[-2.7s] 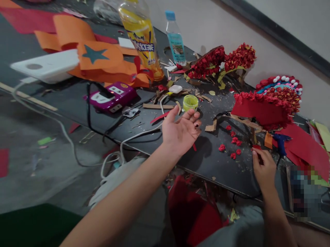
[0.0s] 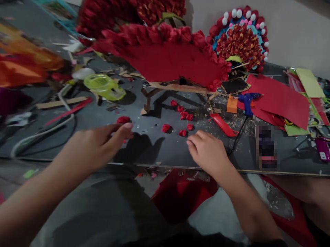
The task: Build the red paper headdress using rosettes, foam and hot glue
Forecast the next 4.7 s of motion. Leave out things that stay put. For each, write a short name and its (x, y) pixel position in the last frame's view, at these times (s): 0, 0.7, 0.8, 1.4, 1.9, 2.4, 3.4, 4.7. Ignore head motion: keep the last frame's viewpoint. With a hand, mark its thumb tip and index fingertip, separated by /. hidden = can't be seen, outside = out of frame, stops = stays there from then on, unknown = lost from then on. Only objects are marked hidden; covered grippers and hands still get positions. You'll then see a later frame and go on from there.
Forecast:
left hand: (129, 129)/(130, 137) (211, 172)/(224, 154) (212, 173)/(222, 155) (207, 178)/(216, 162) (201, 161)/(203, 153) (201, 139)/(197, 146) (193, 138)/(191, 134) (72, 122)/(76, 118)
right hand: (189, 143)/(189, 145) (232, 135)/(226, 134) (230, 137)/(225, 136) (231, 137)/(227, 135) (228, 134)/(223, 134) (222, 131)/(218, 130) (216, 129)/(211, 129) (220, 121)/(217, 120)

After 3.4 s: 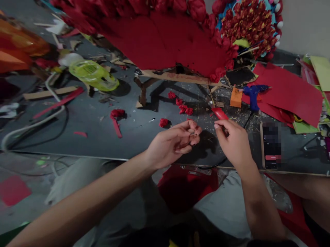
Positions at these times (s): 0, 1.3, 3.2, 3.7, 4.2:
orange paper sheet with star cutout: outside outside (184, 146) (202, 142) (207, 127)
left hand: (193, 136)/(190, 131) (57, 114)/(63, 111) (55, 147)/(69, 150) unknown
right hand: (218, 126)/(213, 125) (222, 117)/(219, 115) (170, 167)/(160, 145) (197, 162)/(186, 143) (193, 143)/(192, 130)

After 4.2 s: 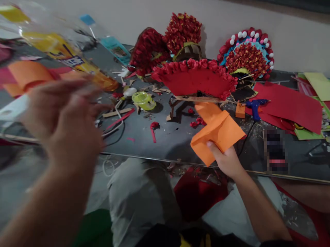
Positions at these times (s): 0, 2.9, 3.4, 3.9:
left hand: (91, 81)/(99, 75) (194, 163)/(190, 131) (193, 165)/(183, 142) (209, 199)/(209, 146)

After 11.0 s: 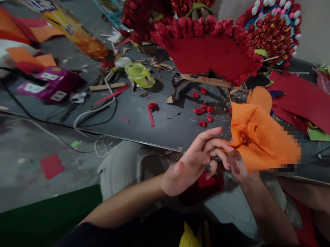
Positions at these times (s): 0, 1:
left hand: (176, 166)/(221, 132) (177, 182)/(216, 128)

